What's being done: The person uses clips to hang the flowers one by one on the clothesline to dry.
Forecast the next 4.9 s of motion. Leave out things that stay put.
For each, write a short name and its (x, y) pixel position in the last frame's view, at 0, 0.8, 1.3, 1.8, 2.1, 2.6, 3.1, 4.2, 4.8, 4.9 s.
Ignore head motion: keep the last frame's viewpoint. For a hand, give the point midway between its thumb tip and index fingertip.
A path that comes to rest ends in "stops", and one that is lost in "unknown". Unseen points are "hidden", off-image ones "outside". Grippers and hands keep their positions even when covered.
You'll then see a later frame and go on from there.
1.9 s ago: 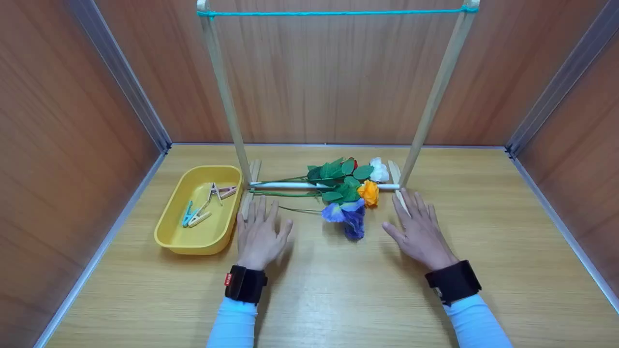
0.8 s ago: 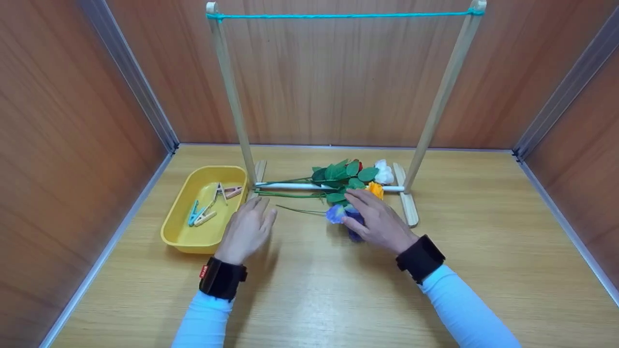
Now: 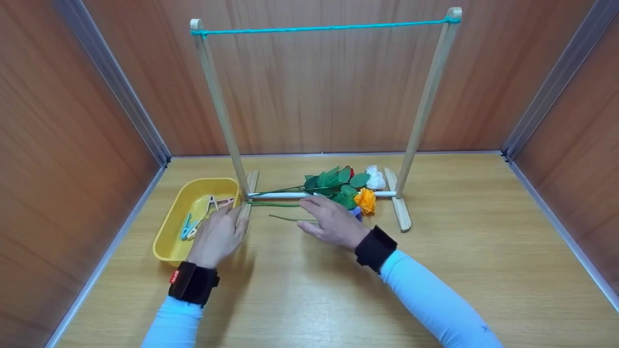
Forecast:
cream clothespin: (193, 231) hidden hidden hidden hidden hidden hidden (281, 210) (291, 214) (292, 217)
left hand: (239, 211) (212, 216) (208, 221) (206, 228) (206, 227) (211, 221) (220, 214) (273, 210) (281, 214) (283, 214)
right hand: (293, 213) (265, 212) (255, 212) (248, 214) (247, 218) (249, 218) (258, 216) (278, 214) (289, 220) (290, 223)

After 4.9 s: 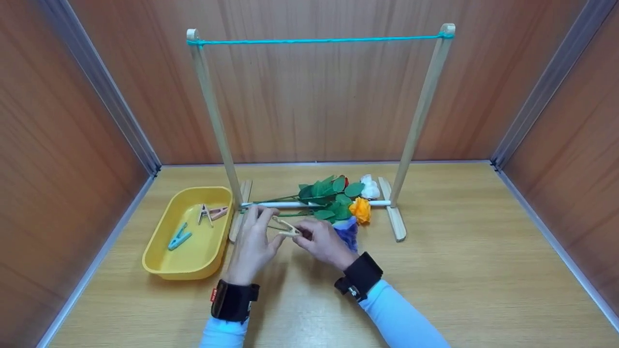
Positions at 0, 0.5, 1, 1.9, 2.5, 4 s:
blue-purple iris flower: (342, 229) (342, 229) (342, 229) (342, 228) (332, 249) (312, 217)
cream clothespin: (288, 228) (291, 233) (277, 226) (276, 226) (277, 220) (266, 162)
left hand: (278, 225) (282, 235) (269, 228) (268, 228) (270, 223) (259, 164)
right hand: (286, 234) (287, 234) (296, 229) (303, 232) (301, 216) (294, 187)

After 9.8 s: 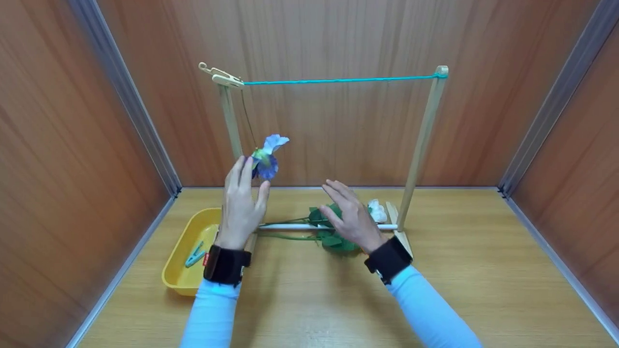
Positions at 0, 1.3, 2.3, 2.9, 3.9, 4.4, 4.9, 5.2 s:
left hand: (255, 171) (271, 229) (253, 242) (237, 241) (210, 251) unknown
right hand: (318, 196) (315, 237) (284, 239) (266, 241) (253, 241) (253, 243) (257, 244) (262, 244)

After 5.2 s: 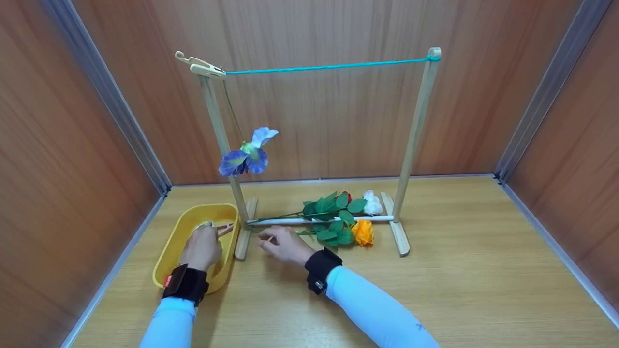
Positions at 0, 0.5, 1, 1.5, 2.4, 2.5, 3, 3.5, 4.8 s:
blue clothespin: hidden hidden (274, 239) (292, 241) (288, 242) (287, 242) (278, 235) stops
orange rose with leafy stem: (335, 234) (335, 234) (335, 234) (335, 234) (335, 234) (335, 234) (335, 234) (337, 230) (352, 246)
left hand: (211, 242) (236, 230) (268, 232) (283, 236) (283, 241) (282, 240) (272, 232) stops
right hand: (255, 241) (268, 239) (276, 239) (286, 244) (292, 247) (293, 246) (311, 236) (317, 243) (314, 252)

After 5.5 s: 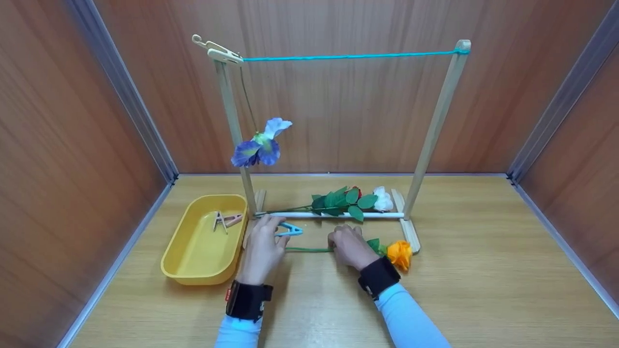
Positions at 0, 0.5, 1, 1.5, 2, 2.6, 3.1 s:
blue clothespin: (290, 230) (292, 228) (301, 220) (298, 202) (297, 194) (297, 178) (299, 147)
orange rose with leafy stem: (372, 250) (377, 247) (365, 239) (347, 228) (338, 210) (331, 206) (328, 203)
left hand: (284, 227) (287, 226) (294, 216) (289, 200) (290, 192) (291, 176) (291, 147)
right hand: (330, 250) (328, 238) (326, 216) (326, 195) (328, 187) (322, 183) (318, 177)

